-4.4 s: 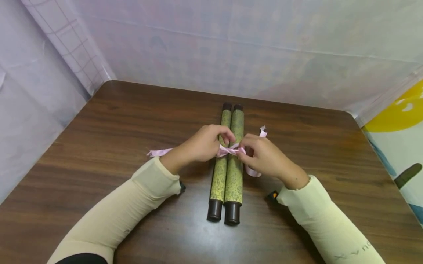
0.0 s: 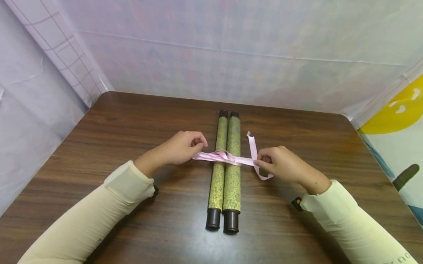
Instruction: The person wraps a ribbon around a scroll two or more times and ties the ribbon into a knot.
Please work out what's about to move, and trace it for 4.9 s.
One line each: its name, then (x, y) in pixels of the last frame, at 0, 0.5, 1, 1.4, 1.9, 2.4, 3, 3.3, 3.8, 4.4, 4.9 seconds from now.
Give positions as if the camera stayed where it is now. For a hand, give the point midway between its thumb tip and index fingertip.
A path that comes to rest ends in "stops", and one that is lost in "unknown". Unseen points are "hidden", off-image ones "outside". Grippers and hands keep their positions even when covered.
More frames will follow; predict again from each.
left hand: (203, 146) (206, 149) (192, 149) (190, 156) (199, 161) (201, 166) (209, 165) (215, 163) (222, 156) (224, 155) (229, 154)
right hand: (255, 165) (254, 168) (257, 166) (257, 166) (251, 157) (231, 159) (229, 159) (230, 157) (229, 156) (227, 159) (230, 153)

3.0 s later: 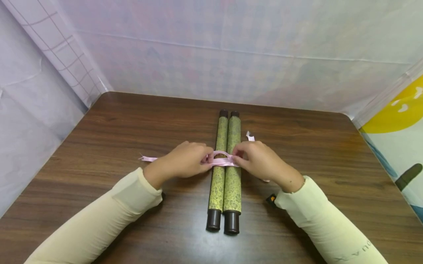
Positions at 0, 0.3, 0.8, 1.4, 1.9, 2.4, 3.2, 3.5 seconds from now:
pink satin ribbon: (223, 161) (227, 160) (228, 158) (229, 157) (229, 155) (231, 156) (232, 154) hidden
left hand: (209, 165) (215, 163) (222, 156) (224, 156) (229, 154) (230, 155) (225, 149) unknown

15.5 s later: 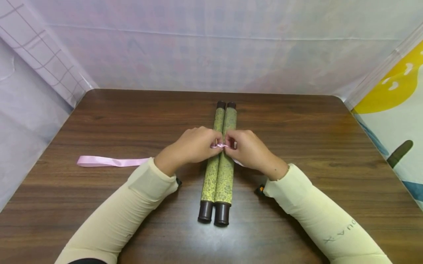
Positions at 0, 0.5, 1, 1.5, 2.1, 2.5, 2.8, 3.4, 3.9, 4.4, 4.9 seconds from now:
left hand: (219, 148) (220, 148) (220, 148) (219, 147) (219, 148) (218, 147) (218, 147) (217, 148) (212, 150) (193, 147) (177, 149)
right hand: (226, 147) (223, 144) (222, 144) (222, 142) (222, 137) (223, 137) (227, 136) (231, 141) (245, 153) (261, 153) (268, 151)

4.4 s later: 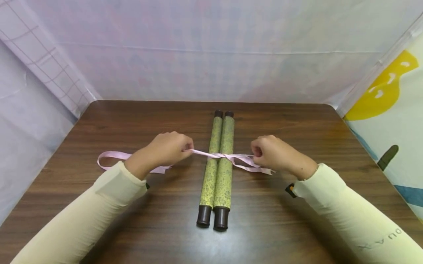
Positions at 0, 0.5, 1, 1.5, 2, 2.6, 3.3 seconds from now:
left hand: (192, 153) (176, 155) (161, 159) (149, 157) (150, 159) (186, 152) (215, 154)
right hand: (256, 158) (263, 156) (281, 160) (285, 159) (282, 157) (267, 143) (228, 149)

